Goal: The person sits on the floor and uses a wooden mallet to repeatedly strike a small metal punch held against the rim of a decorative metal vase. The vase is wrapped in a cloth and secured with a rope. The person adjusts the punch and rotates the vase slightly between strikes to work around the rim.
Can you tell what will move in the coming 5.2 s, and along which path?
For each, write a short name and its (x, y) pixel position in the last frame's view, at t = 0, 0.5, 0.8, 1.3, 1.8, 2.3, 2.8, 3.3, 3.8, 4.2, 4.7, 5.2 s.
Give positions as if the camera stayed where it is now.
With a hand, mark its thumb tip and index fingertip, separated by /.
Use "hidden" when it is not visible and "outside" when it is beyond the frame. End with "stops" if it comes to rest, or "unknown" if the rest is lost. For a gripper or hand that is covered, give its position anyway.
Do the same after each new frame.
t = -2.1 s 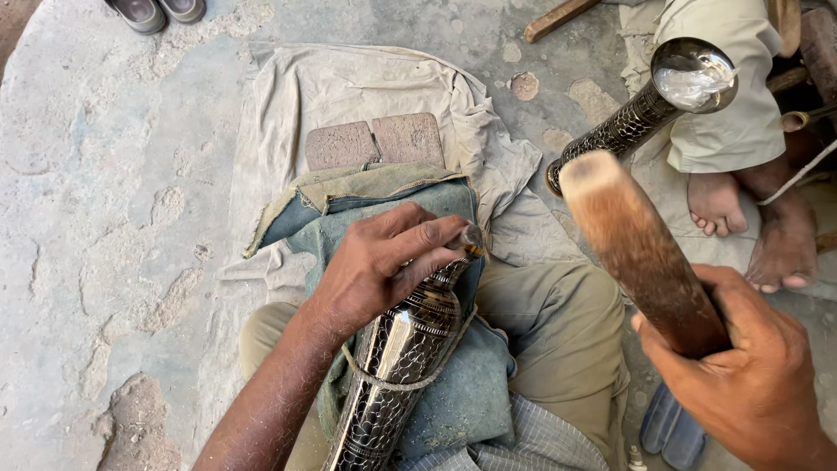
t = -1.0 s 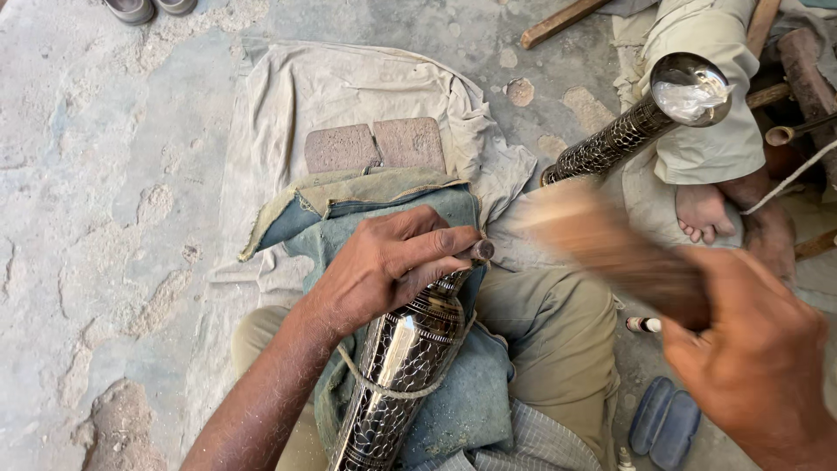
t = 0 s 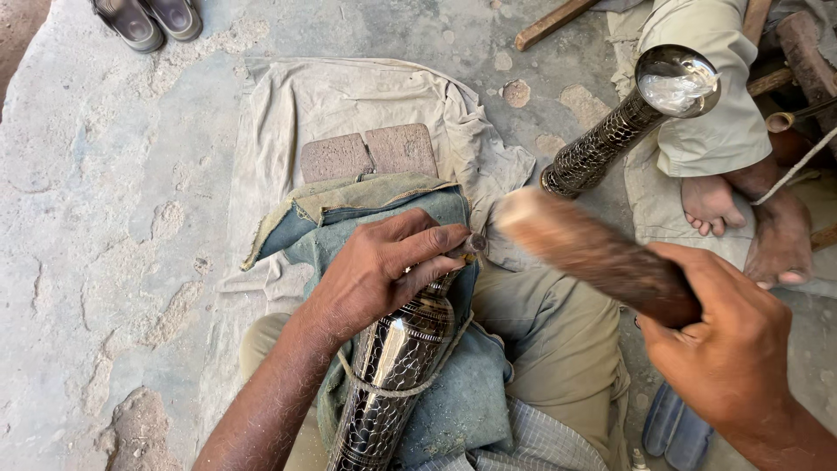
wooden mallet stick: (604, 259) (581, 261) (579, 262) (574, 271) (608, 234) (583, 262) (579, 236) (700, 187) (580, 248) (584, 244) (588, 238) (620, 215)
small metal punch: (466, 247) (463, 249) (463, 250) (461, 256) (447, 244) (441, 251) (457, 246) stops
left hand: (459, 270)/(468, 231) (459, 269)/(470, 232) (460, 270)/(474, 235) (458, 273)/(468, 239) (444, 270)/(445, 231) (450, 271)/(450, 237) (455, 273)/(458, 234) (454, 271)/(458, 234) (457, 271)/(462, 234) (456, 273)/(463, 234) (454, 272)/(464, 234) (453, 271)/(460, 228)
right hand: (645, 303)/(660, 252) (648, 313)/(645, 272) (646, 305)/(645, 263) (633, 317)/(636, 271) (627, 289)/(648, 249) (635, 299)/(621, 247) (621, 297)/(621, 244) (626, 260)/(648, 232) (616, 292)/(622, 244) (623, 283)/(625, 237) (620, 282)/(632, 244) (610, 282)/(621, 247)

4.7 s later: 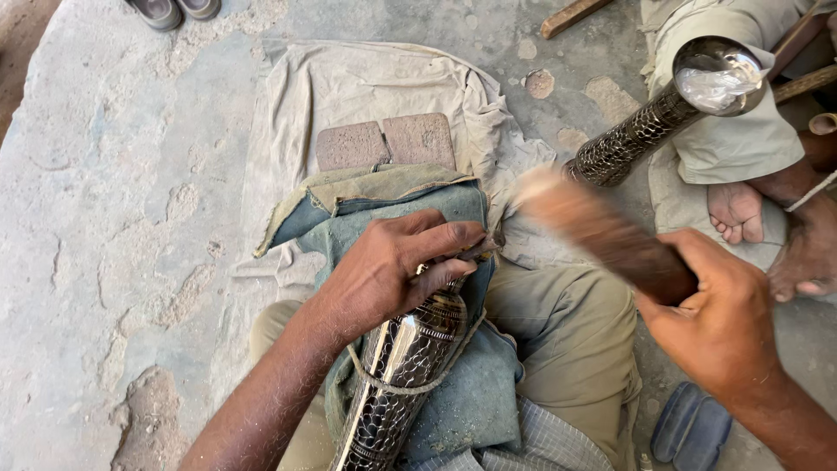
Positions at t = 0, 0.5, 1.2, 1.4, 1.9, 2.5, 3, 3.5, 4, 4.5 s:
wooden mallet stick: (612, 241) (648, 218) (592, 247) (590, 249) (680, 206) (689, 193) (756, 162) (581, 338) (570, 332) (662, 236)
small metal punch: (480, 246) (479, 243) (474, 245) (471, 245) (473, 242) (471, 242) (468, 242) (354, 208) (425, 227) (453, 230)
left hand: (472, 272)/(484, 232) (471, 270)/(480, 226) (468, 269)/(478, 228) (468, 271)/(478, 229) (466, 270)/(477, 225) (463, 273)/(472, 229) (461, 271)/(463, 231) (377, 231)/(366, 201) (442, 255)/(431, 216) (454, 263)/(453, 217)
right hand: (644, 288)/(660, 249) (633, 287)/(648, 252) (640, 284)/(648, 247) (637, 288)/(645, 251) (640, 276)/(657, 251) (634, 271)/(650, 241) (650, 247)/(661, 241) (558, 367)/(564, 348) (548, 357)/(552, 336) (609, 320)/(622, 300)

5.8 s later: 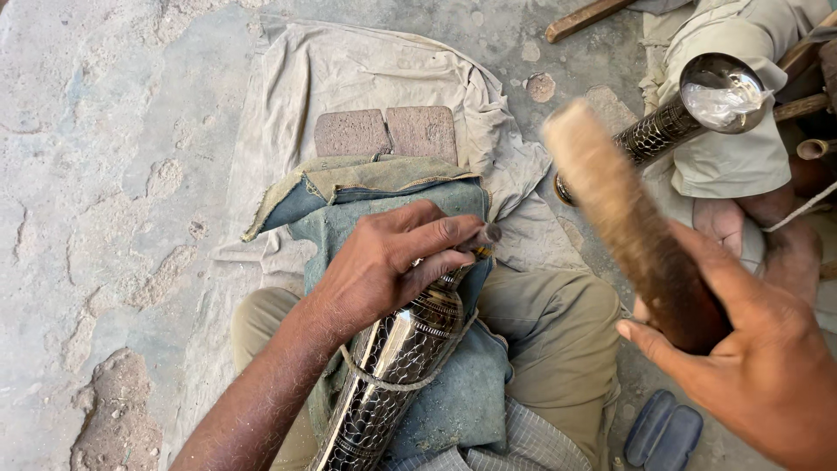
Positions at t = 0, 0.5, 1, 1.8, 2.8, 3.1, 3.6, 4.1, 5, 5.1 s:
wooden mallet stick: (638, 238) (621, 273) (678, 251) (606, 282) (650, 248) (657, 250) (602, 283) (639, 268) (614, 268) (607, 268)
right hand: (630, 330)/(650, 224) (647, 339)/(659, 246) (645, 325)/(682, 251) (652, 329)/(678, 282) (621, 349)/(649, 310) (616, 341)/(637, 299) (608, 343)/(631, 309) (628, 345)/(653, 306) (609, 356)/(638, 312) (606, 353)/(638, 301)

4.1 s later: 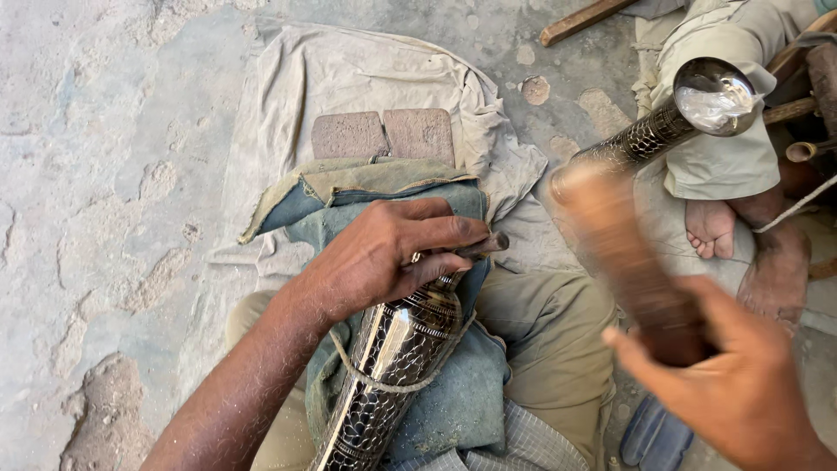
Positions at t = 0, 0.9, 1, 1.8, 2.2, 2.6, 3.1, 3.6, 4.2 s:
wooden mallet stick: (634, 268) (610, 268) (603, 268) (519, 349) (520, 389) (520, 429) (570, 310) (645, 291) (588, 303)
small metal punch: (483, 247) (472, 236) (473, 238) (350, 236) (363, 227) (401, 232) (461, 252) (476, 254) (483, 255)
left hand: (469, 273)/(489, 229) (466, 265)/(476, 225) (464, 265)/(477, 221) (368, 250)/(353, 214) (385, 241)/(370, 207) (424, 255)/(415, 227) (468, 273)/(469, 237) (469, 271)/(482, 238) (466, 273)/(490, 242)
right hand: (624, 345)/(648, 306) (606, 355)/(633, 312) (603, 353)/(633, 301) (524, 385)/(534, 337) (441, 375)/(437, 310) (519, 362)/(514, 320) (544, 367)/(579, 313) (586, 383)/(618, 347) (607, 366)/(638, 330)

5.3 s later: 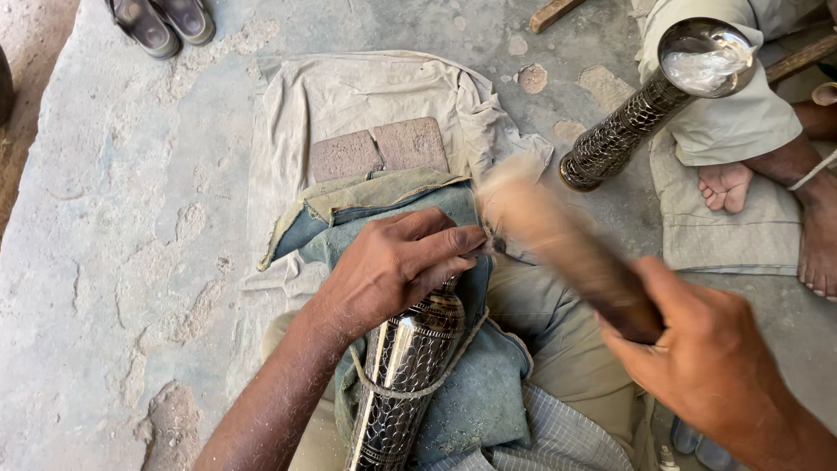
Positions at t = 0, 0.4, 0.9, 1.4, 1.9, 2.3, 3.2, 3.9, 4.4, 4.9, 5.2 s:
wooden mallet stick: (578, 256) (608, 222) (562, 255) (600, 285) (607, 277) (618, 283) (668, 222) (703, 220) (576, 265) (503, 313) (570, 310)
small metal punch: (479, 249) (483, 248) (470, 249) (470, 249) (475, 248) (478, 248) (462, 235) (468, 237) (441, 239) (368, 236) (447, 251)
left hand: (469, 269)/(486, 232) (469, 266)/(485, 233) (465, 268)/(485, 229) (469, 265)/(483, 229) (470, 266)/(488, 227) (473, 267)/(486, 231) (459, 258)/(464, 219) (462, 258)/(472, 217) (449, 259)/(451, 237) (385, 251)/(371, 222) (456, 277)/(450, 241)
right hand: (599, 326)/(624, 288) (591, 316)/(613, 275) (600, 311)/(629, 283) (644, 333)/(672, 287) (647, 327)/(674, 289) (663, 338)/(688, 293) (645, 321)/(687, 282) (642, 300)/(685, 260) (610, 330)/(633, 291) (481, 350)/(478, 314) (553, 371)/(556, 317)

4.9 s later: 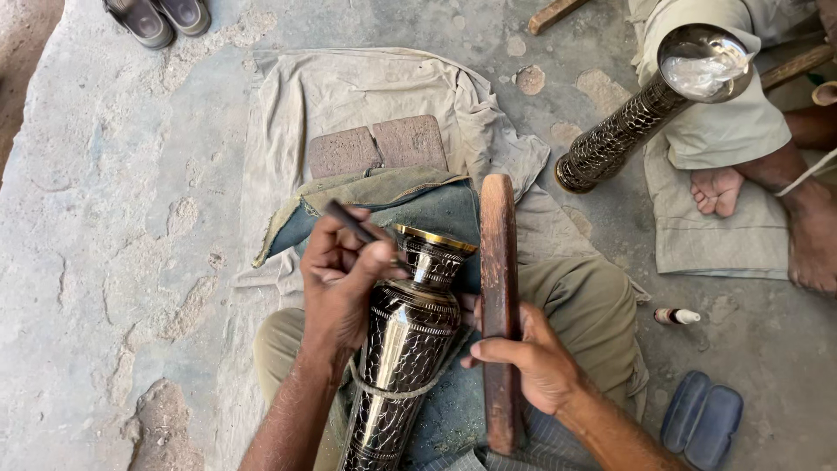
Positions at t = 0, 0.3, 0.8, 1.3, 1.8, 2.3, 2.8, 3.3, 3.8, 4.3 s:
wooden mallet stick: (500, 314) (565, 313) (565, 271) (560, 282) (591, 265) (590, 276) (592, 269) (559, 280) (617, 264) (562, 277)
small metal punch: (365, 234) (445, 251) (454, 245) (454, 253) (470, 251) (474, 255) (476, 254) (471, 256) (481, 252) (472, 255)
left hand: (382, 250)/(368, 220) (454, 277)/(449, 240) (453, 270)/(454, 230) (459, 275)/(468, 234) (460, 272)/(478, 232) (464, 279)/(483, 241) (465, 276)/(483, 240) (465, 276)/(483, 240) (460, 272)/(480, 241) (467, 274)/(488, 238)
right hand: (477, 352)/(474, 315) (549, 373)/(552, 319) (610, 339)/(628, 290) (613, 343)/(625, 292) (609, 324)/(626, 287) (611, 325)/(629, 294) (594, 329)/(609, 287) (590, 321)/(604, 284) (593, 322)/(606, 289) (591, 319)/(608, 281)

